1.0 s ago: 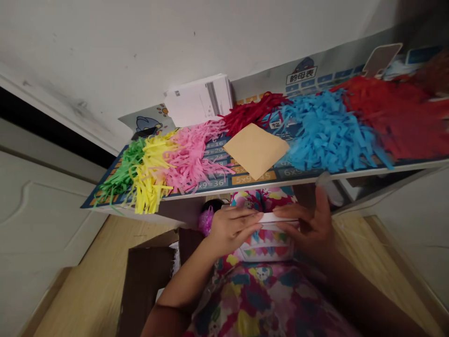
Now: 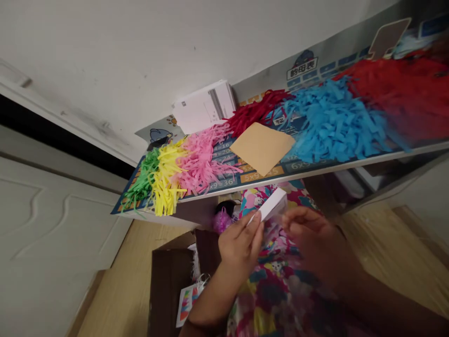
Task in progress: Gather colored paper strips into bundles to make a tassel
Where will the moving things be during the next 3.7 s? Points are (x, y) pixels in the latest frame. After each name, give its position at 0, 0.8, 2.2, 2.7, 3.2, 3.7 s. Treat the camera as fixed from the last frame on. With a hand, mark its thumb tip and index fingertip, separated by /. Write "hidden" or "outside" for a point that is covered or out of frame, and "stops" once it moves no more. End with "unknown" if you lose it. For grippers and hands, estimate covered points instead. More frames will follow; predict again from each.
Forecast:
tassel garland packet with printed card: (270, 220) (272, 221) (276, 222) (198, 248) (174, 306) (174, 306)
left hand: (259, 226)/(262, 215) (262, 230)/(272, 212) (260, 228)/(263, 218) (170, 258)/(181, 253) (161, 305)/(152, 311) (236, 224)/(237, 222)
right hand: (286, 224)/(286, 222) (274, 214)/(275, 219) unknown

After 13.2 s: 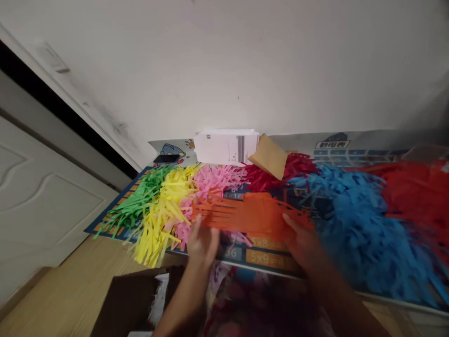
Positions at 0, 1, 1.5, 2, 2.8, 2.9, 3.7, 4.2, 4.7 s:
orange fringed tissue paper sheet: (253, 215) (262, 232) (264, 233) (262, 225) (281, 240) (274, 242) (264, 238) stops
left hand: (203, 209)/(207, 205) (215, 233)/(211, 223) (227, 213)/(215, 201) (239, 234)/(249, 211) (268, 250)/(272, 234) (265, 252)/(271, 238) (250, 249)/(256, 251) (250, 232)/(247, 236) (250, 230)/(244, 235)
right hand: (281, 227)/(279, 215) (286, 236)/(281, 223) (277, 250)/(274, 230) (282, 235)/(266, 227) (305, 252)/(297, 236) (285, 260)/(269, 244) (283, 247)/(279, 250) (274, 228)/(282, 239) (274, 226)/(281, 237)

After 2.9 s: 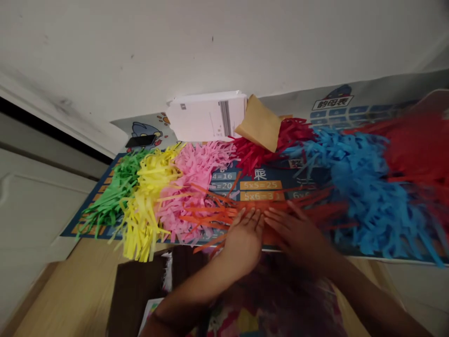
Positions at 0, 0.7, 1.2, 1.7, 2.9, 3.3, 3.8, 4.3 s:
orange fringed tissue paper sheet: (267, 223) (257, 219) (256, 218) (256, 217) (259, 212) (254, 210) (253, 212) (258, 210)
left hand: (259, 233)/(264, 218) (242, 234)/(249, 234) (242, 214)/(239, 219) (242, 212)/(236, 217) (243, 225)/(252, 220) (238, 217)/(239, 220) (239, 210)/(233, 220) (242, 219)/(245, 216)
right hand: (279, 239)/(262, 226) (277, 227)/(273, 229) (267, 208)/(275, 216) (267, 206)/(274, 215) (277, 213)/(270, 211) (268, 208)/(271, 214) (266, 204)/(276, 210) (274, 219)/(266, 206)

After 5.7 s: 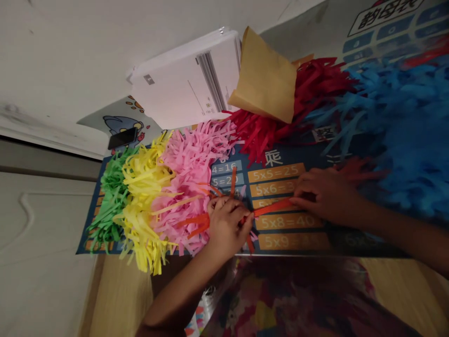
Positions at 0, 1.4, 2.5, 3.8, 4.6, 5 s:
orange fringed tissue paper sheet: (271, 208) (267, 202) (272, 213) outside (335, 314) (298, 295)
left hand: (252, 212)/(250, 218) (265, 213)/(264, 210) (255, 220)/(253, 222) (335, 330)/(351, 322) (348, 272)/(354, 267) (319, 245)/(304, 234)
right hand: (289, 197)/(297, 200) (276, 205)/(281, 208) (293, 206)/(293, 206) (345, 328)/(322, 296) (337, 248)/(336, 248) (356, 137)/(345, 140)

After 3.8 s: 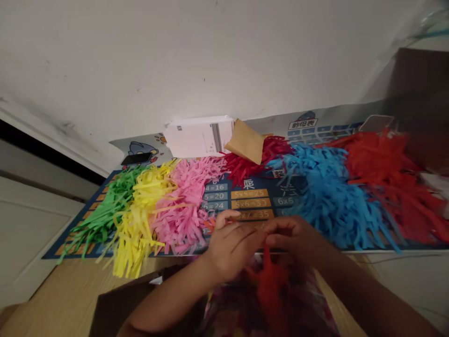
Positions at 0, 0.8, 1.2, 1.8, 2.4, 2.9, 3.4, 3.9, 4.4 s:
orange fringed tissue paper sheet: (268, 273) (269, 257) (249, 240) (256, 242) (255, 241) (261, 239) (277, 231) (284, 233) (272, 261)
left hand: (259, 237)/(266, 235) (272, 224)/(276, 224) (258, 207)/(257, 213) (265, 221)/(268, 224) (270, 231)/(272, 224) (274, 232)/(275, 227) (276, 233)/(282, 233) (282, 235)/(290, 235) (287, 252)/(289, 256)
right hand: (263, 237)/(260, 240) (273, 222)/(274, 225) (296, 175)/(291, 177) (275, 223)/(272, 222) (274, 230)/(271, 225) (279, 229)/(275, 228) (287, 231)/(280, 229) (295, 234)/(287, 232) unknown

